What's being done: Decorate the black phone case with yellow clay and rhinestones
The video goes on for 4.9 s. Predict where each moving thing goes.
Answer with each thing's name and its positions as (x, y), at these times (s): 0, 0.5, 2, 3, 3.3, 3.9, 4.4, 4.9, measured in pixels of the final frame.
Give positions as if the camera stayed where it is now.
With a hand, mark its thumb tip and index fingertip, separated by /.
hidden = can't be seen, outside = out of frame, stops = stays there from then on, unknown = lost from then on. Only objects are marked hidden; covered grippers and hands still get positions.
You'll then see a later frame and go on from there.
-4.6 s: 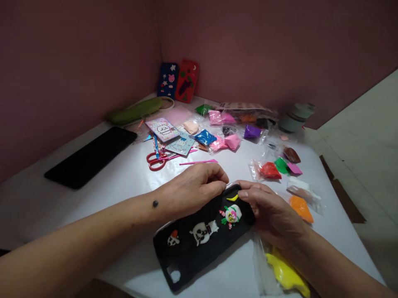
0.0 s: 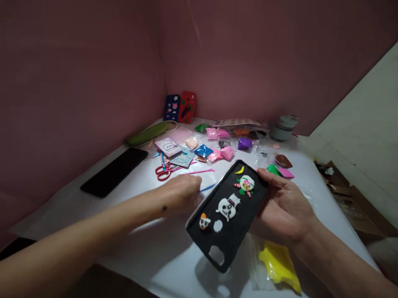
black decorated phone case: (228, 213) (210, 220) stops
blue plastic sculpting tool: (206, 189) (192, 158) (201, 178) (200, 179) (201, 180) stops
left hand: (202, 194)/(197, 194) (204, 169)/(204, 169) (207, 184)/(209, 185) stops
right hand: (253, 171)/(248, 169) (234, 181)/(223, 178) (233, 184)/(227, 180) (231, 184)/(226, 178) (232, 184)/(225, 179) (231, 184)/(228, 177) stops

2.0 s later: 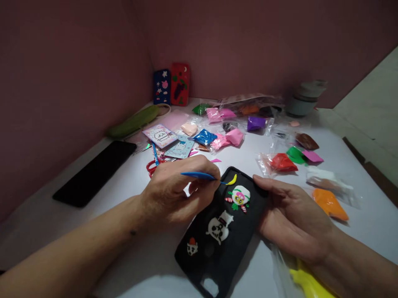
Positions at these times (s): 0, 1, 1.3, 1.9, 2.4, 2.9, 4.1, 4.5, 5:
blue plastic sculpting tool: (204, 177) (203, 180) (204, 181) (204, 182) (205, 184) stops

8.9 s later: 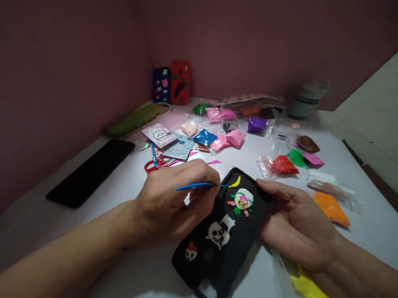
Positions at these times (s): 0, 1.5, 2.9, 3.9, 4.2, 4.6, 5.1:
black decorated phone case: (222, 233) (222, 236) (219, 237) (215, 244) stops
blue plastic sculpting tool: (200, 185) (201, 189) (209, 175) (209, 180) stops
left hand: (211, 186)/(221, 193) (212, 188)/(222, 197) (232, 178)/(226, 187) (229, 192)/(225, 189) (230, 188)/(224, 188) (231, 188)/(225, 186) (230, 187)/(224, 182)
right hand: (253, 182)/(244, 175) (253, 182)/(244, 177) (251, 184)/(234, 178) (245, 186)/(229, 181) (247, 186)/(232, 182) stops

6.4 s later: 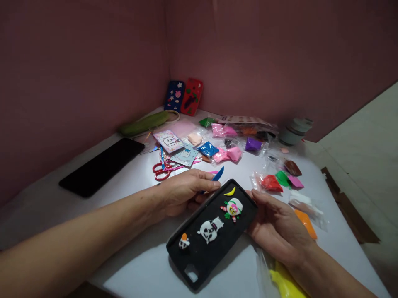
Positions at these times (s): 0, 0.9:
right hand: (249, 193)/(244, 191) (244, 198)/(233, 194)

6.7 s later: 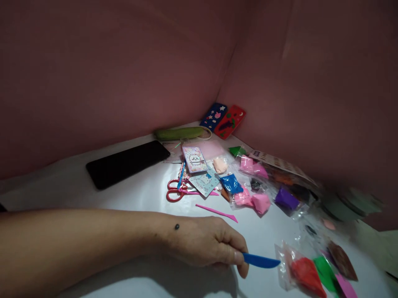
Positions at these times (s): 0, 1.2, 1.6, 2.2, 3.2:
blue plastic sculpting tool: (244, 258) (246, 264) (239, 259) (216, 264) hidden
left hand: (243, 266)/(245, 287) (250, 265)/(242, 287) (237, 269)/(240, 272) (224, 262)/(222, 264) (258, 243)/(249, 248)

